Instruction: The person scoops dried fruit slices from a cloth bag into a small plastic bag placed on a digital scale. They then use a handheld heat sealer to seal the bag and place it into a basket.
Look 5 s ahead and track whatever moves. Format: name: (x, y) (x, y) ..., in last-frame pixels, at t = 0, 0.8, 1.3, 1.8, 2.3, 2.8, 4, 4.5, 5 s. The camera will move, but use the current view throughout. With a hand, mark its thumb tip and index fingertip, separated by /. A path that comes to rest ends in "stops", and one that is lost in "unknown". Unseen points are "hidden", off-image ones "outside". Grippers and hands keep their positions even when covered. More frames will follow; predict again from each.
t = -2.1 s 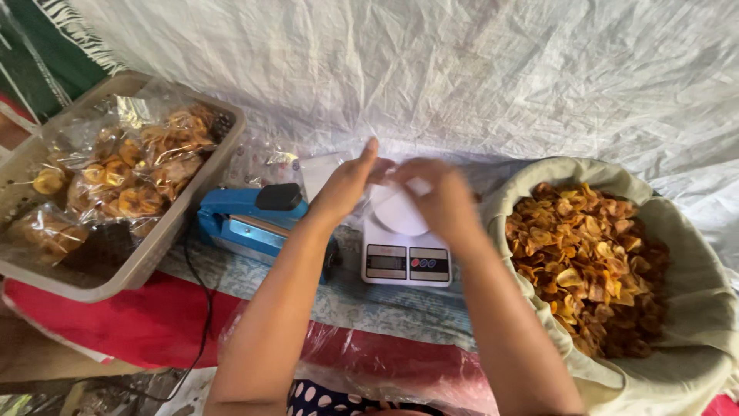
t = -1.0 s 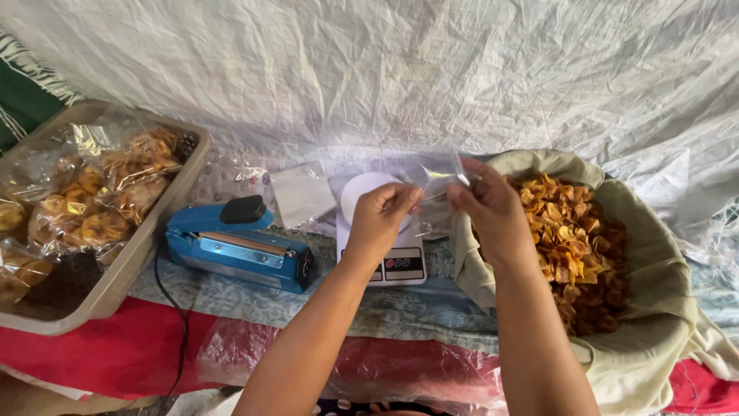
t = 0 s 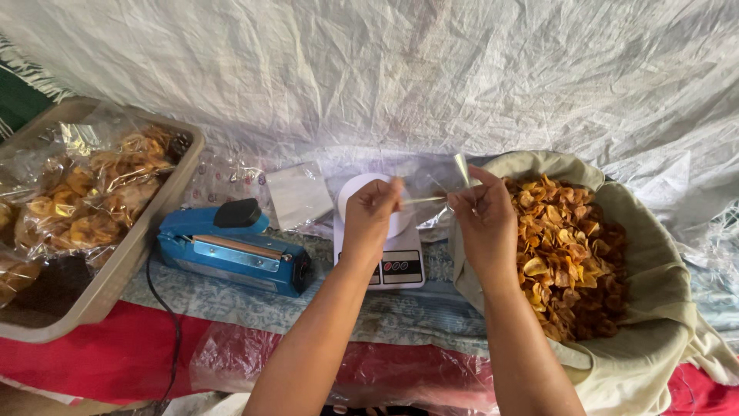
small clear plastic bag: (432, 191) (422, 199) (443, 204) (496, 213) (492, 213) (487, 219) (491, 219) (477, 193) (477, 199)
dried fruit slice: hidden hidden hidden hidden hidden (549, 194) (487, 202) hidden hidden
left hand: (400, 187)/(402, 194) (414, 195)/(410, 203) (428, 197)/(428, 185) (482, 208)/(489, 205) (476, 211)/(484, 204) (472, 214)/(481, 206) (480, 207)/(493, 191) (465, 183)/(475, 165) (461, 192)/(470, 176)
right hand: (452, 198)/(469, 171) (413, 212)/(432, 185) (460, 207)/(452, 193) (533, 211)/(537, 198) (566, 226)/(564, 209) (566, 205)/(562, 189) (499, 198)/(501, 185) (542, 184)/(540, 179) (539, 200)/(540, 192)

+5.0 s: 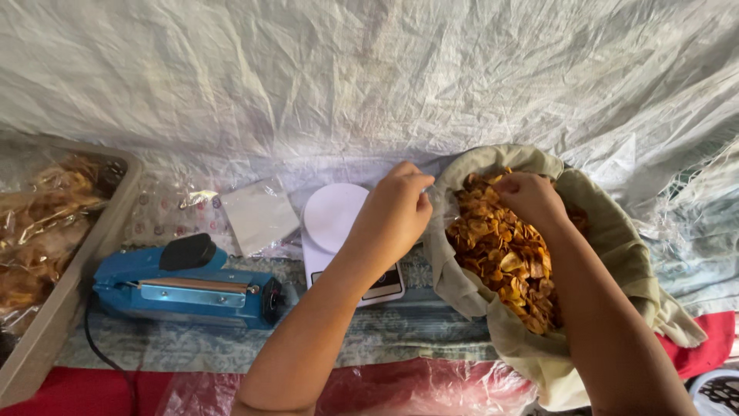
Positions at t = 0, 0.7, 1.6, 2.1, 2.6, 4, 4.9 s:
small clear plastic bag: (440, 203) (431, 205) (435, 208) (435, 210) (442, 204) (453, 201) (459, 210)
dried fruit slice: hidden hidden (506, 175) (474, 200) hidden hidden hidden
left hand: (424, 198)/(431, 181) (420, 199)/(424, 180) (420, 200)/(427, 184) (426, 202)/(432, 182) (424, 197)/(434, 181) (449, 195)/(451, 189) (452, 193)/(451, 193)
right hand: (498, 193)/(498, 184) (472, 173)/(465, 160) (513, 174)/(512, 168) (445, 203)/(437, 191) (499, 179)/(495, 172) (464, 179)/(454, 168) (489, 196)/(479, 181)

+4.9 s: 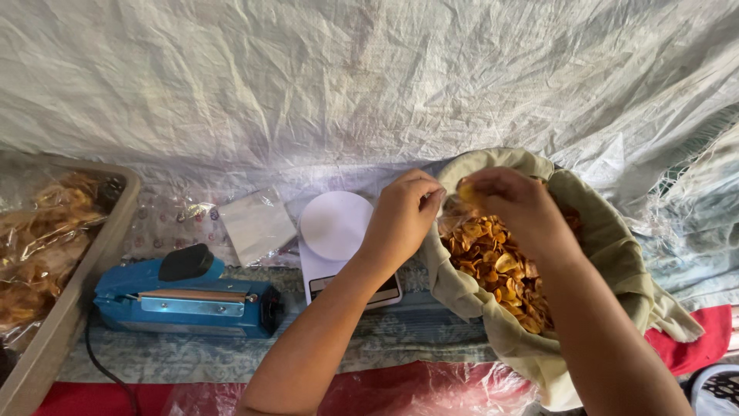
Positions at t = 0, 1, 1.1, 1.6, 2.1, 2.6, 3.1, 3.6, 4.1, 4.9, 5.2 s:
small clear plastic bag: (450, 214) (423, 212) (423, 212) (412, 204) (414, 204) (418, 203) (441, 213) (431, 207) stops
left hand: (444, 197)/(442, 198) (419, 193)/(427, 180) (419, 194)/(425, 182) (409, 184)/(414, 169) (412, 188)/(418, 175) (413, 189)/(418, 177) (429, 204)/(436, 187) (423, 198)/(428, 182) stops
right hand: (480, 200)/(471, 186) (449, 163)/(436, 149) (439, 161)/(424, 145) (467, 245)/(454, 210) (525, 218)/(520, 202) (487, 223)/(481, 213) (500, 209)/(494, 201) (486, 185)/(481, 176) (486, 184)/(485, 175) (503, 229)/(503, 199) (514, 184)/(516, 183)

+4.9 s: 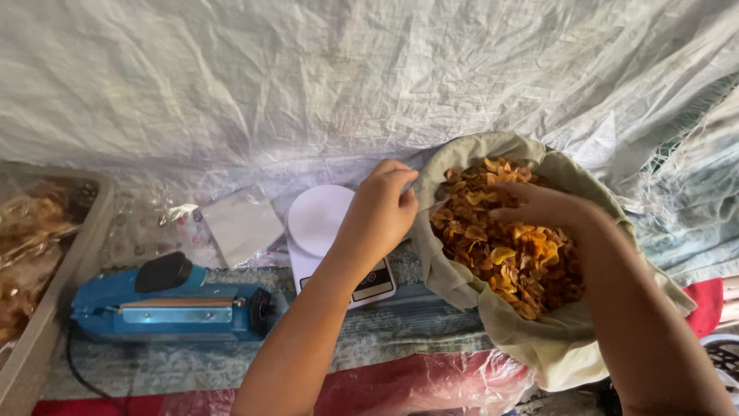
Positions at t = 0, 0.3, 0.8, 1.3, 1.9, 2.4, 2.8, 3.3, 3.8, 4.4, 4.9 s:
right hand: (492, 216)/(492, 185) (502, 170)/(505, 168) (516, 142)/(510, 140) (501, 187)/(494, 179) (487, 195)/(481, 176) (504, 204)/(515, 187) (509, 188)/(500, 173) (464, 183)/(456, 166) (477, 190)/(471, 171) (446, 183)/(440, 172) (541, 231)/(535, 222)

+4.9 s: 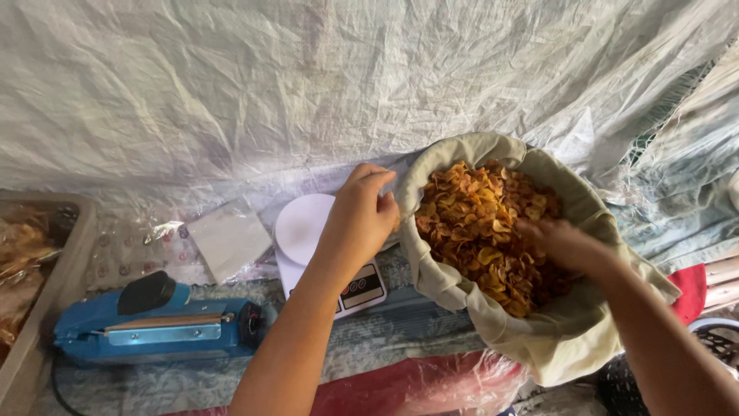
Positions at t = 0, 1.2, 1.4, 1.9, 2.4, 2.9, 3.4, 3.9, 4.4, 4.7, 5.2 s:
right hand: (523, 231)/(517, 222) (495, 220)/(495, 206) (499, 210)/(500, 204) (440, 181)/(431, 169) (506, 195)/(505, 190) (441, 178)/(435, 165) (495, 182)/(495, 181) (416, 177)/(409, 162) (506, 261)/(517, 209) (488, 232)/(488, 195) (484, 246)/(478, 237)

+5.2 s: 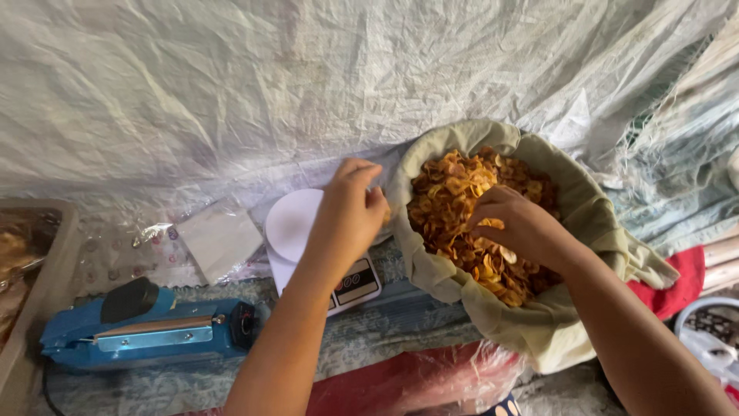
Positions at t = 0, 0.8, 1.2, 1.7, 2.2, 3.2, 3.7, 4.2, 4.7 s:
dried fruit slice: hidden hidden (483, 192) (413, 179) hidden hidden hidden hidden hidden
right hand: (474, 235)/(469, 227) (476, 169)/(476, 163) (488, 194)/(486, 182) (419, 177)/(413, 162) (471, 189)/(471, 170) (484, 169)/(483, 163) (495, 166)/(496, 155) (490, 171)/(490, 163) (465, 155)/(461, 143)

